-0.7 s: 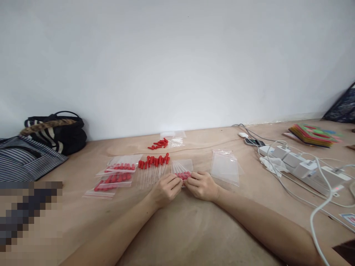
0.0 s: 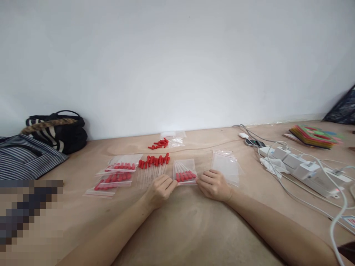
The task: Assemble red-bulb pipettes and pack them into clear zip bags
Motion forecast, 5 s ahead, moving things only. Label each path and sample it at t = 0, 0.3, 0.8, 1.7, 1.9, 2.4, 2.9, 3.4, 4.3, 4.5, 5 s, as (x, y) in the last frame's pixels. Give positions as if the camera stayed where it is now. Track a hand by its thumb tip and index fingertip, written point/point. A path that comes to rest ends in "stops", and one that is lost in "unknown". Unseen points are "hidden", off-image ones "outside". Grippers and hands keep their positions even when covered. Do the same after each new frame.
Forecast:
clear zip bag filled with red-bulb pipettes: (185, 172) (185, 174) (192, 157) (199, 155) stops
empty clear zip bag: (226, 166) (226, 166) (226, 166) (224, 168) (224, 167) (216, 171) (157, 211) (148, 211) (151, 211) stops
red-bulb pipette: hidden hidden hidden hidden hidden hidden hidden hidden (188, 166) (190, 174) (192, 182)
left hand: (178, 184)/(178, 184) (182, 182)/(191, 177) (170, 174)/(169, 163) (160, 196)/(165, 198) (161, 198)/(165, 199) (162, 197)/(168, 195) (160, 193)/(162, 187) (174, 224)/(176, 194) (184, 223)/(174, 186) (182, 226)/(175, 188) (182, 231)/(174, 183)
right hand: (198, 182)/(200, 185) (197, 183)/(196, 185) (197, 161)/(194, 161) (227, 164)/(231, 161) (227, 164)/(231, 161) (221, 167)/(219, 164) (175, 192)/(176, 189) (173, 159)/(169, 153) (196, 165)/(194, 165) (200, 174)/(196, 174) (202, 176)/(198, 176)

